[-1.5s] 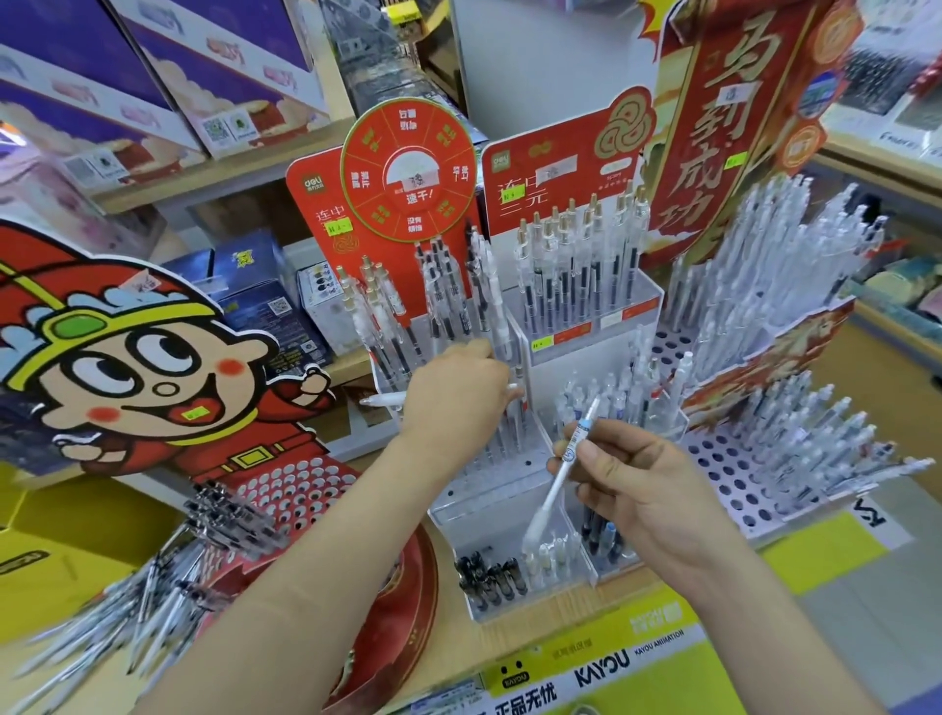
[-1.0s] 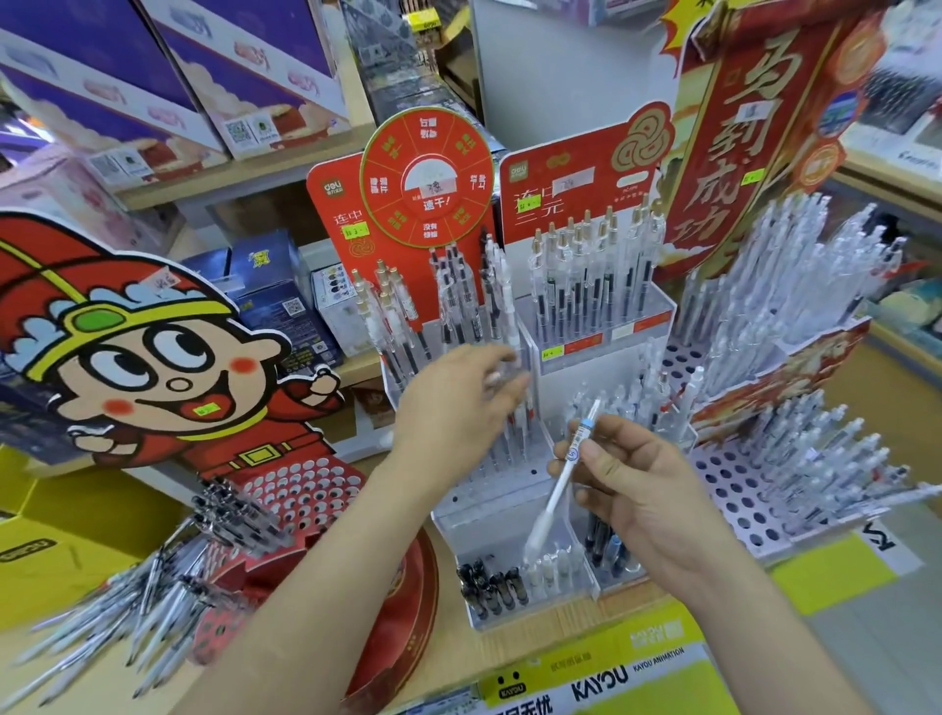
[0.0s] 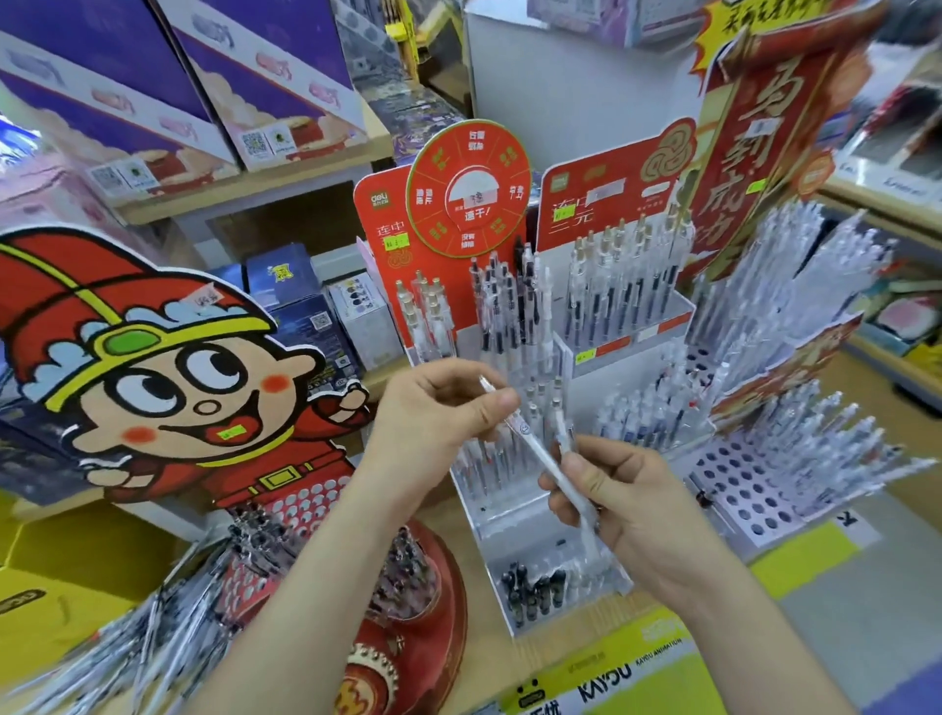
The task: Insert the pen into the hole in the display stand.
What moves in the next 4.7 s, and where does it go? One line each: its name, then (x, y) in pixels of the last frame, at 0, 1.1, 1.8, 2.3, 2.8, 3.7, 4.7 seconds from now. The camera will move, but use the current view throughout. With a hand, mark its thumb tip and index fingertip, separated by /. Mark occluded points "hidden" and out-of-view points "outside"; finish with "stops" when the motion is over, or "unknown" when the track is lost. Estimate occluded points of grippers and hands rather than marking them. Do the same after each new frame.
white pen with blue label: (571, 469) (857, 426) (815, 433) (836, 439) (816, 443) hidden hidden
white gel pen: (539, 450) (771, 431) (784, 424) (780, 424) hidden hidden hidden
left hand: (517, 396)/(512, 391) (784, 436)/(782, 418) (786, 424)/(784, 413) (757, 424)/(761, 428) (751, 424)/(763, 414) (761, 420)/(772, 426) (794, 413)/(796, 415)
right hand: (568, 461)/(546, 445) (848, 411)/(856, 400) (811, 429)/(809, 414) (833, 433)/(837, 415) (813, 427)/(807, 430) (818, 456)/(813, 422) (872, 440)/(853, 420)

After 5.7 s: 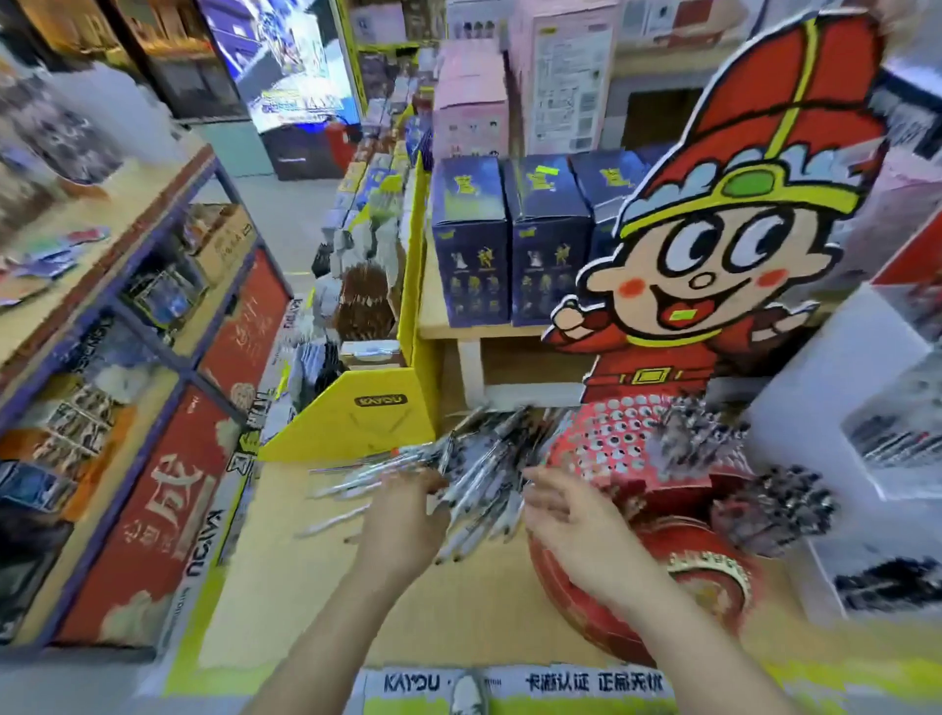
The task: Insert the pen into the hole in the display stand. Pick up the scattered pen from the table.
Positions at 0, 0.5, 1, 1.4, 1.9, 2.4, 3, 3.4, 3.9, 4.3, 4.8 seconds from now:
bunch of white and grey pens: hidden hidden (494, 504) (505, 542) (462, 564) (447, 488) (487, 438) (526, 464) (813, 579) outside outside
small bunch of pens: hidden hidden hidden (438, 494) (403, 537) (428, 474) hidden hidden hidden hidden hidden
white gel pen: hidden hidden hidden hidden hidden hidden (397, 442) (469, 391) (727, 479) outside outside
left hand: (440, 501)/(448, 481) (463, 549)/(471, 506) (410, 553)/(425, 523) (444, 551)/(427, 489) (413, 541)/(419, 540) (427, 494)/(430, 474) (409, 404)/(431, 445) (483, 352)/(508, 407) (721, 388)/(712, 388) outside outside
right hand: (520, 509)/(511, 473) (477, 495)/(516, 469) (481, 515)/(490, 484) (473, 519)/(521, 510) (435, 514)/(439, 539) (406, 462)/(406, 468) (462, 405)/(455, 422) (477, 445)/(483, 406) (773, 568)/(730, 542) outside outside

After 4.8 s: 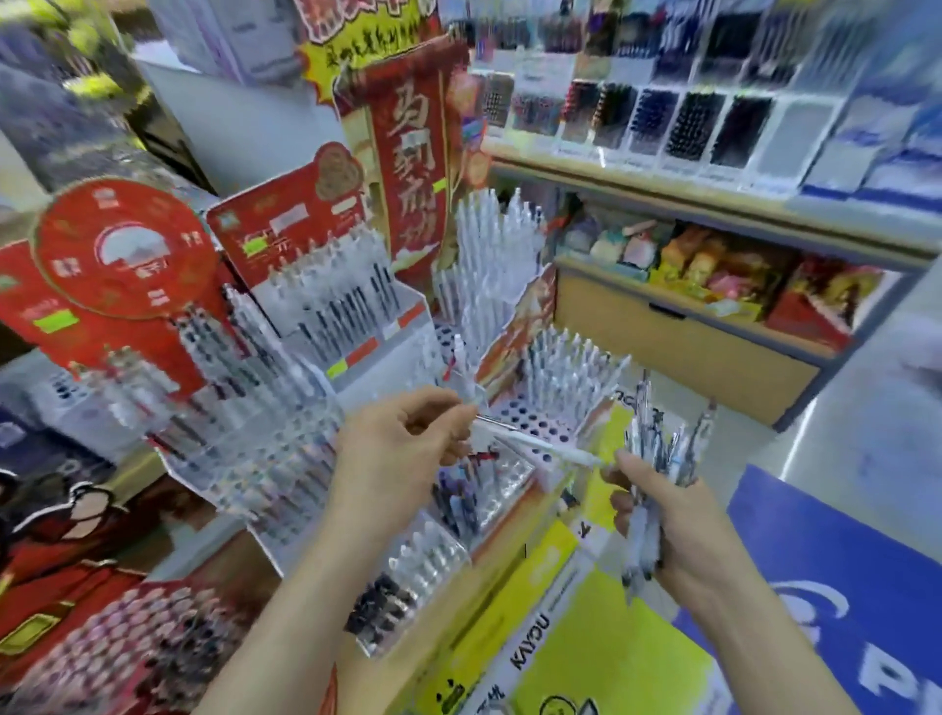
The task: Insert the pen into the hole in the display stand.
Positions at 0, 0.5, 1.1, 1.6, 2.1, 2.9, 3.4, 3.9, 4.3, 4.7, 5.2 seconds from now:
bunch of white and grey pens: (655, 479) (656, 419) (675, 375) (670, 364) (671, 360) (651, 364) (673, 368) (668, 381) (665, 380) stops
white gel pen: (530, 441) (512, 382) hidden hidden hidden hidden hidden hidden hidden hidden hidden
white gel pen: hidden hidden hidden hidden (644, 359) (626, 354) (548, 362) (559, 396) (560, 406) (559, 402) (573, 400)
left hand: (466, 409)/(473, 414) (512, 371)/(514, 369) (527, 387)/(532, 383) (546, 398)/(541, 408) (570, 399)/(560, 408) (624, 327)/(616, 325) (530, 347)/(535, 337) (558, 384)/(553, 385) (555, 396)/(558, 388) (553, 395)/(560, 392) (573, 395)/(573, 382)
right hand: (613, 457)/(606, 472) (630, 399)/(617, 410) (645, 367)/(638, 374) (646, 362)/(637, 370) (647, 352)/(634, 352) (620, 350)/(602, 353) (643, 366)/(645, 368) (641, 373)/(638, 370) (638, 368)/(625, 369) (631, 369)/(619, 368) (633, 373)/(614, 379)

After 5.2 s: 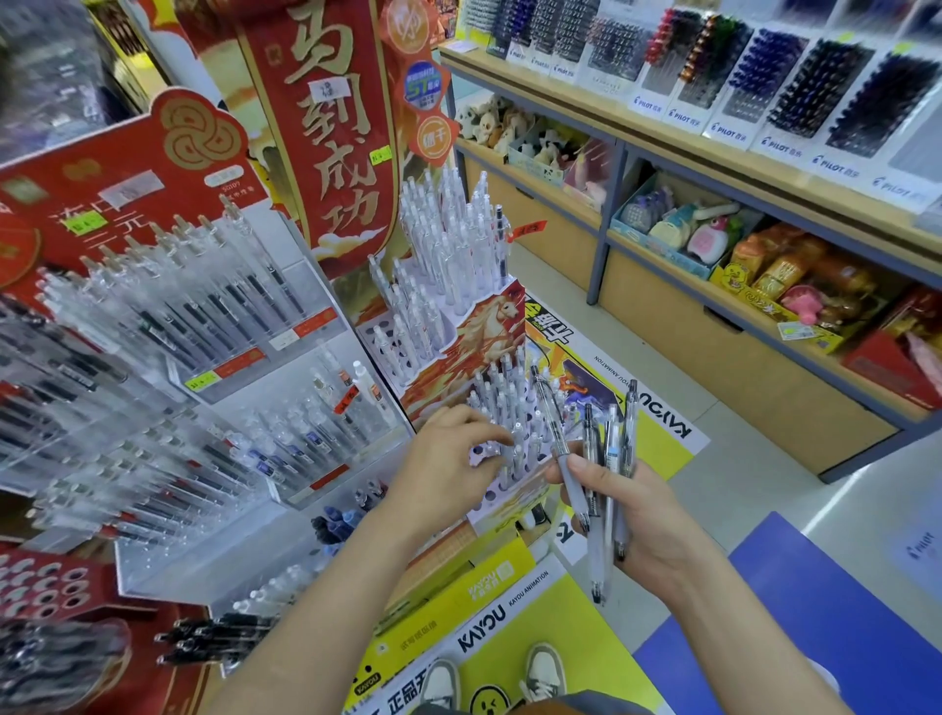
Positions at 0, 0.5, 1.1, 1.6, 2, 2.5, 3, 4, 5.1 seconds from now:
bunch of white and grey pens: (601, 486) (591, 482) (488, 489) (234, 610) outside (234, 654) (261, 557) (271, 537) outside
grey pen with black tip: (561, 450) (545, 460) (367, 444) (85, 653) outside outside (93, 463) hidden outside
grey pen with black tip: hidden hidden hidden hidden hidden hidden hidden (246, 513) outside
left hand: (506, 453)/(513, 435) (494, 397)/(505, 391) (358, 425)/(376, 395) (152, 525)/(147, 555) outside outside (57, 451)/(51, 442) (162, 393)/(124, 437) outside
right hand: (564, 463)/(548, 456) (538, 467)/(533, 481) (439, 456)/(435, 475) (141, 625)/(191, 610) outside (165, 681)/(200, 656) (216, 557)/(224, 558) (217, 532)/(240, 529) outside

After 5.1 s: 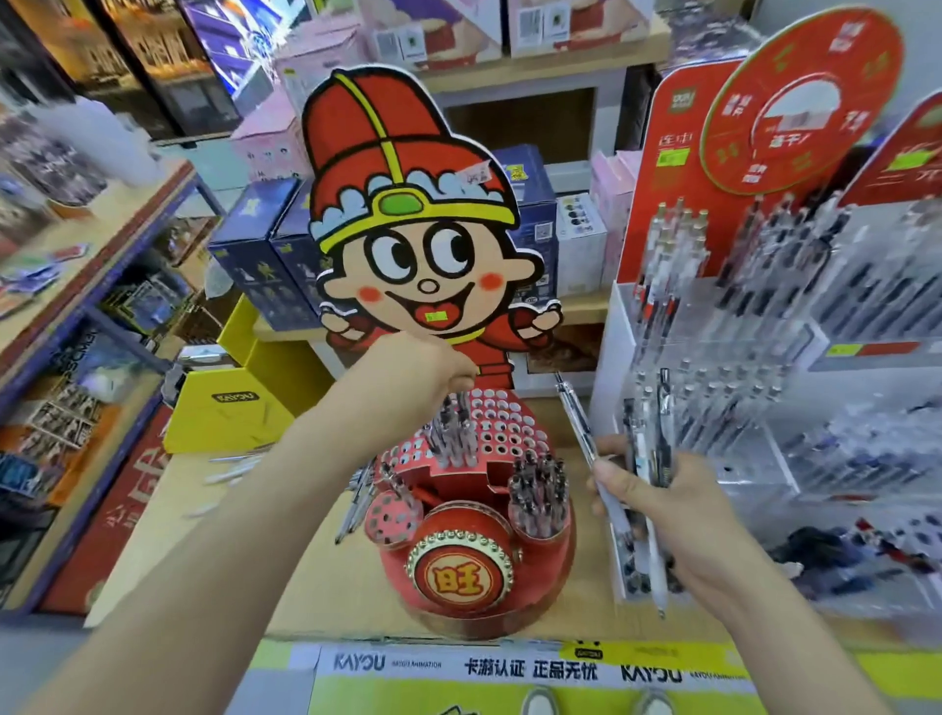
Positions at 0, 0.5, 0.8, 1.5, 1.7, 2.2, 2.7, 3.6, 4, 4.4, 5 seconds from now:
bunch of white and grey pens: (643, 479) (628, 476) (604, 476) (574, 468) (576, 462) (596, 460) (594, 464) (602, 469) (592, 478) (581, 472) (573, 521)
grey pen with black tip: (453, 410) (453, 426) (463, 430) hidden hidden hidden hidden hidden hidden hidden hidden
grey pen with black tip: (592, 454) (575, 453) (555, 446) (524, 451) (488, 376) (449, 378) (463, 410) (466, 418) (465, 424) hidden hidden
grey pen with black tip: hidden hidden hidden hidden hidden hidden (573, 446) (581, 459) (555, 469) (528, 469) (299, 514)
left hand: (471, 370)/(471, 371) (477, 399)/(477, 398) (482, 402)/(480, 401) (494, 351)/(512, 350) (433, 301)/(440, 292) (439, 334)/(446, 329) (458, 365)/(471, 357) (463, 379)/(474, 379) (468, 380)/(478, 388) (498, 402)/(506, 389) (253, 487)/(256, 472)
right hand: (594, 462)/(590, 452) (578, 466)/(575, 450) (554, 454)/(547, 449) (522, 453)/(512, 449) (524, 416)/(505, 421) (560, 450)/(536, 421) (552, 435)/(537, 405) (568, 436)/(540, 425) (551, 441)/(526, 430) (530, 447)/(509, 428) (531, 480)/(497, 479)

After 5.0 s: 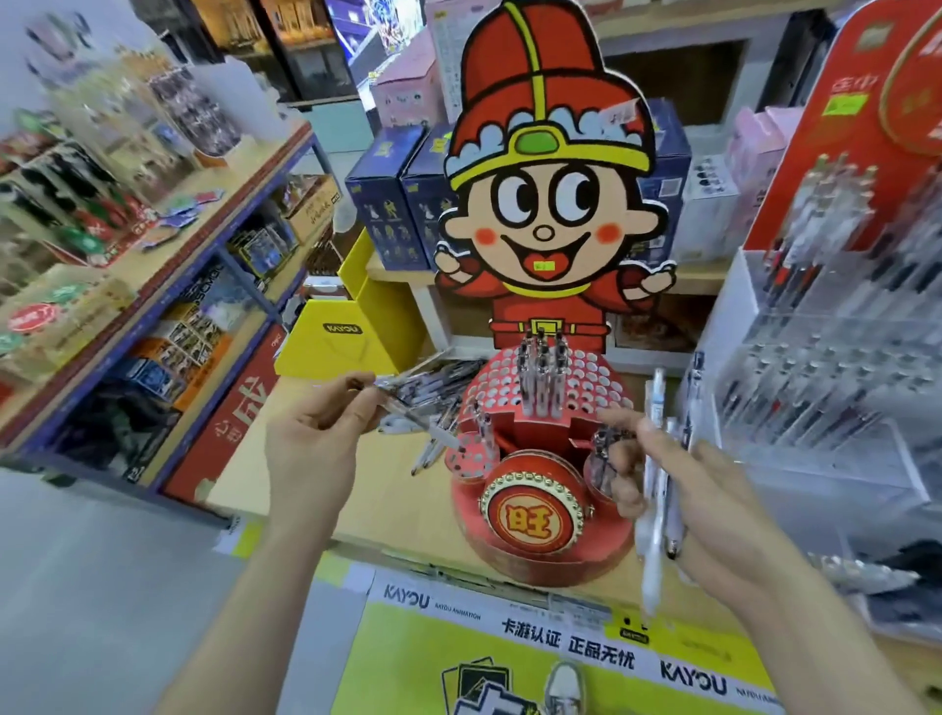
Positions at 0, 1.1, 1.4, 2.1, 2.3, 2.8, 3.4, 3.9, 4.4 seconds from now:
bunch of white and grey pens: (668, 472) (493, 452) (486, 444) (470, 448) hidden hidden hidden hidden hidden
grey pen with black tip: (412, 417) (442, 416) (414, 407) hidden hidden hidden hidden hidden hidden
white pen with blue label: hidden (481, 422) (471, 399) (414, 362) (428, 337) (342, 313) (401, 382) (437, 399) (389, 402)
grey pen with black tip: hidden (463, 407) (451, 397) (429, 409) (398, 385) (341, 345) (402, 404) (421, 415) (412, 407)
white gel pen: hidden hidden hidden (444, 472) (438, 492) (537, 481) (520, 468) (496, 451) (491, 448)
left hand: (370, 393)/(375, 379) (467, 402)/(481, 393) (452, 373)/(465, 357) (442, 376)/(446, 378) (463, 347)/(476, 332) (391, 328)/(387, 314) (438, 393)/(431, 383) (456, 404)/(462, 396) (393, 336)/(409, 353)
right hand: (629, 426)/(592, 422) (473, 407)/(468, 393) (456, 396)/(459, 389) (474, 378)/(439, 363) (430, 398)/(430, 413) (555, 404)/(521, 397) (535, 406)/(512, 393) (505, 403)/(493, 379) (486, 403)/(473, 390)

